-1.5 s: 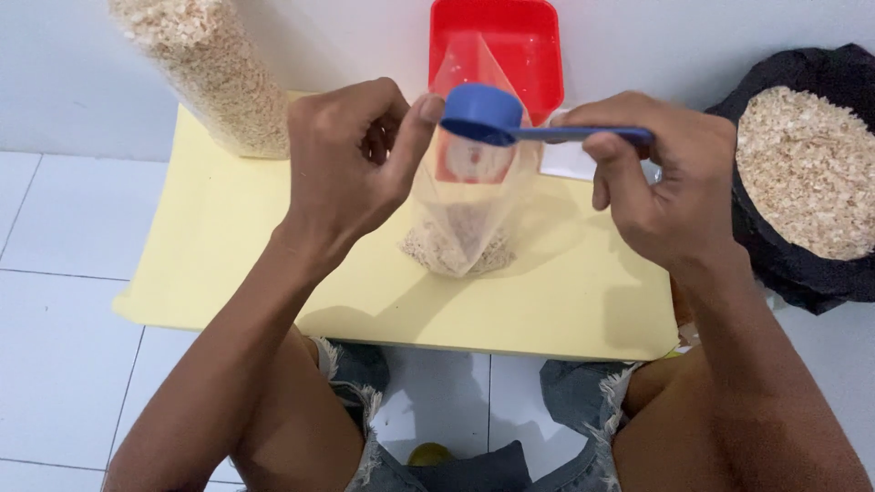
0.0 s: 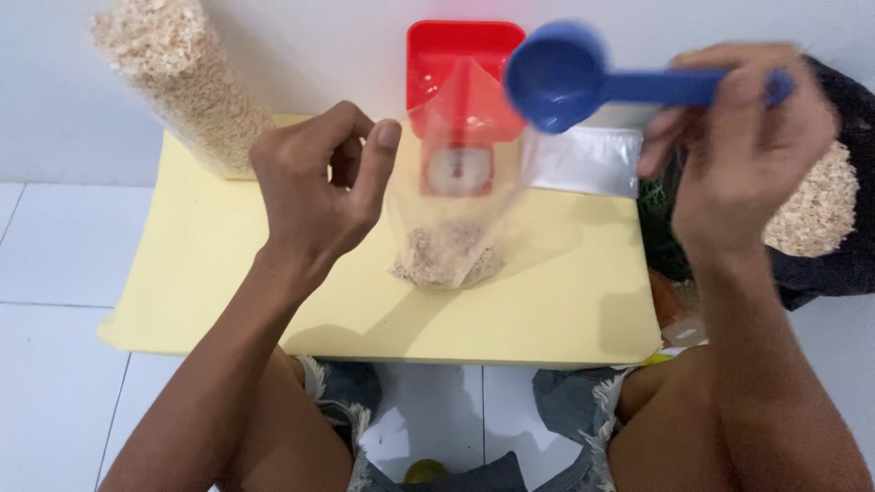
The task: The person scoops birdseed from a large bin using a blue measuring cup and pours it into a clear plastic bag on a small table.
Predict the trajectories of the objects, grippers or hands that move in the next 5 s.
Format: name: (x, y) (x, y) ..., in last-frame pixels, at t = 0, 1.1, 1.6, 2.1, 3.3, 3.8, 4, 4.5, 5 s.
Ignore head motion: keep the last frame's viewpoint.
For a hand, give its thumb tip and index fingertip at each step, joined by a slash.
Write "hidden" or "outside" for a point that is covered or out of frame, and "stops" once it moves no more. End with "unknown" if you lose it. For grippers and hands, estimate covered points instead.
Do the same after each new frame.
blue measuring scoop: (599, 83) (812, 109) (786, 126) (751, 149) (785, 163) (790, 164) (777, 169) (818, 110) (681, 50)
left hand: (387, 121)/(361, 173) (688, 305)/(747, 234) (671, 308)/(743, 235) (676, 312)/(742, 234) (679, 311)/(744, 232) (675, 310)/(739, 233) (672, 321)/(739, 235) (724, 305)/(830, 241) (411, 145)/(427, 88)
right hand: (747, 64)/(685, 68) (816, 144)/(805, 118) (799, 152)/(782, 131) (758, 158)/(747, 151) (869, 182)/(829, 178) (857, 189)/(829, 181) (846, 185)/(824, 187) outside/(869, 124) (782, 61)/(732, 53)

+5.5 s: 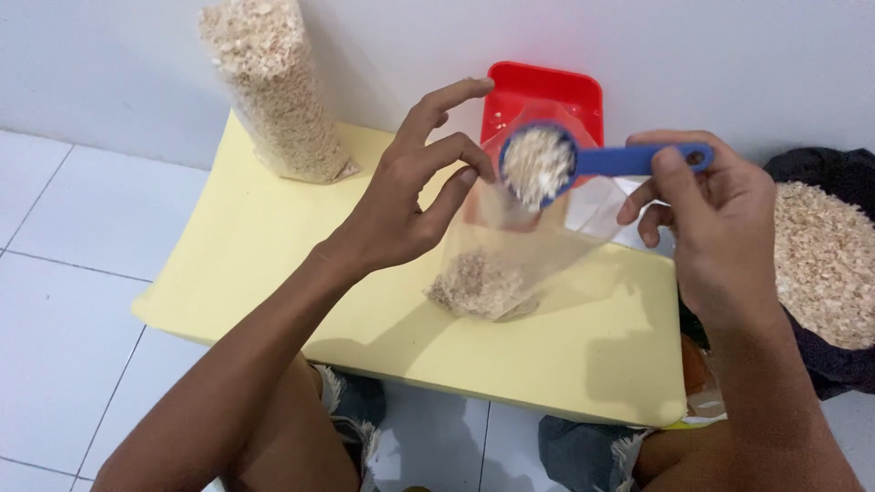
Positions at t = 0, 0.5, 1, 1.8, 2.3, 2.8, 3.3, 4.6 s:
blue measuring scoop: (574, 163) (573, 178) (866, 103) (784, 232) (813, 236) (820, 221) (873, 200) (605, 161)
clear plastic bag partly filled with birdseed: (503, 239) (502, 232) (507, 215) (507, 215) (507, 215) (507, 215) (507, 215) (524, 221)
left hand: (468, 169)/(489, 181) (467, 164)/(491, 180) (453, 138)/(495, 146) (735, 358)/(804, 297) (694, 348)/(784, 289) (696, 353)/(784, 293) (729, 339)/(833, 289) (504, 164)/(525, 177)
right hand: (659, 148)/(632, 148) (636, 178)/(618, 167) outside (844, 228)/(830, 230) (840, 225)/(817, 227) (872, 262)/(842, 252) outside (667, 164)/(650, 150)

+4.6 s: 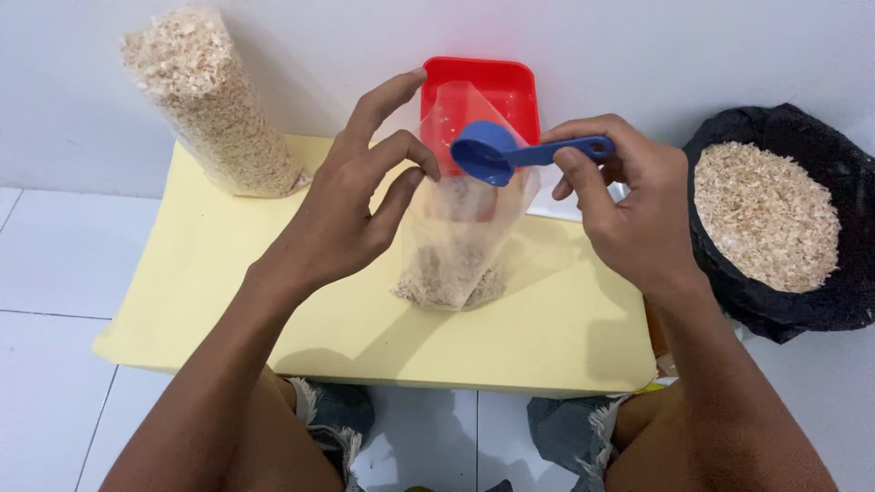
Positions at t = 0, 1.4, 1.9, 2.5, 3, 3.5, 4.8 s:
blue measuring scoop: (511, 154) (728, 201) (740, 193) (743, 178) (746, 174) (721, 75) (553, 142)
clear plastic bag partly filled with birdseed: (459, 219) (507, 210) (507, 210) (507, 210) (507, 210) (507, 210) (479, 199)
left hand: (412, 168)/(431, 179) (690, 335)/(765, 293) (662, 315)/(742, 253) (669, 325)/(743, 254) (680, 330)/(743, 258) (609, 181)/(649, 129) (414, 122)/(424, 125)
right hand: (565, 151)/(550, 139) (785, 178)/(766, 188) (770, 176)/(752, 184) (806, 193)/(778, 188) (816, 189)/(787, 181) (800, 101)/(764, 82) (573, 154)/(566, 148)

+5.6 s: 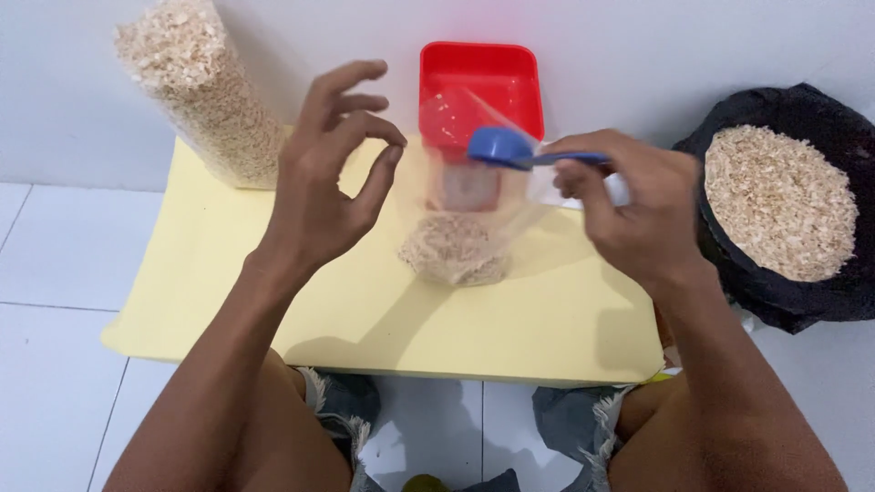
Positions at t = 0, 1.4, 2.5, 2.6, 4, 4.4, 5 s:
blue measuring scoop: (524, 154) (535, 157) (610, 110) (638, 91) (768, 187) (751, 185) (755, 179)
left hand: (395, 142)/(397, 148) (389, 139)/(398, 144) (409, 157)/(422, 160) (404, 157)/(417, 162) (660, 323)/(723, 254) (661, 296)/(737, 246) (664, 301)/(729, 242)
right hand: (562, 154)/(548, 150) (584, 150)/(567, 154) (719, 89)/(682, 72) (764, 76)/(721, 58) (771, 211)/(760, 191) (789, 171)/(765, 174) (824, 190)/(794, 184)

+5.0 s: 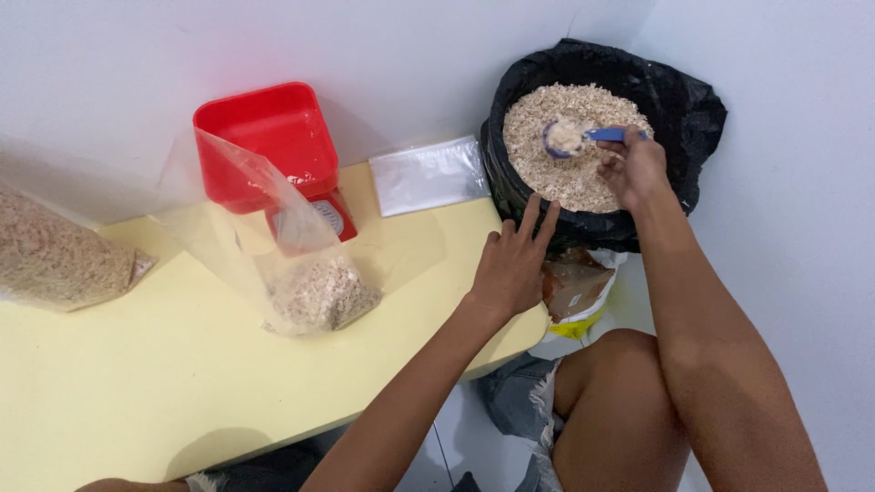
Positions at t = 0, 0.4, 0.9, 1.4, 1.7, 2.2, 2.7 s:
blue measuring scoop: (582, 135) (588, 134) (534, 61) (302, 125) (270, 178) (279, 183) (410, 52)
clear plastic bag partly filled with birdseed: (283, 250) (283, 250) (283, 250) (283, 250) (282, 266) (276, 264) (268, 267)
left hand: (536, 271)/(560, 204) (535, 279)/(552, 209) (239, 190)/(244, 156) (199, 259)/(202, 252) (173, 253)/(178, 263) (171, 242)/(173, 257) (156, 224)/(174, 216)
right hand: (633, 128)/(612, 129) (643, 130)/(620, 131) (602, 64)/(577, 60) (373, 107)/(356, 97) (311, 138)/(304, 135) (322, 157)/(303, 158) (489, 36)/(484, 30)

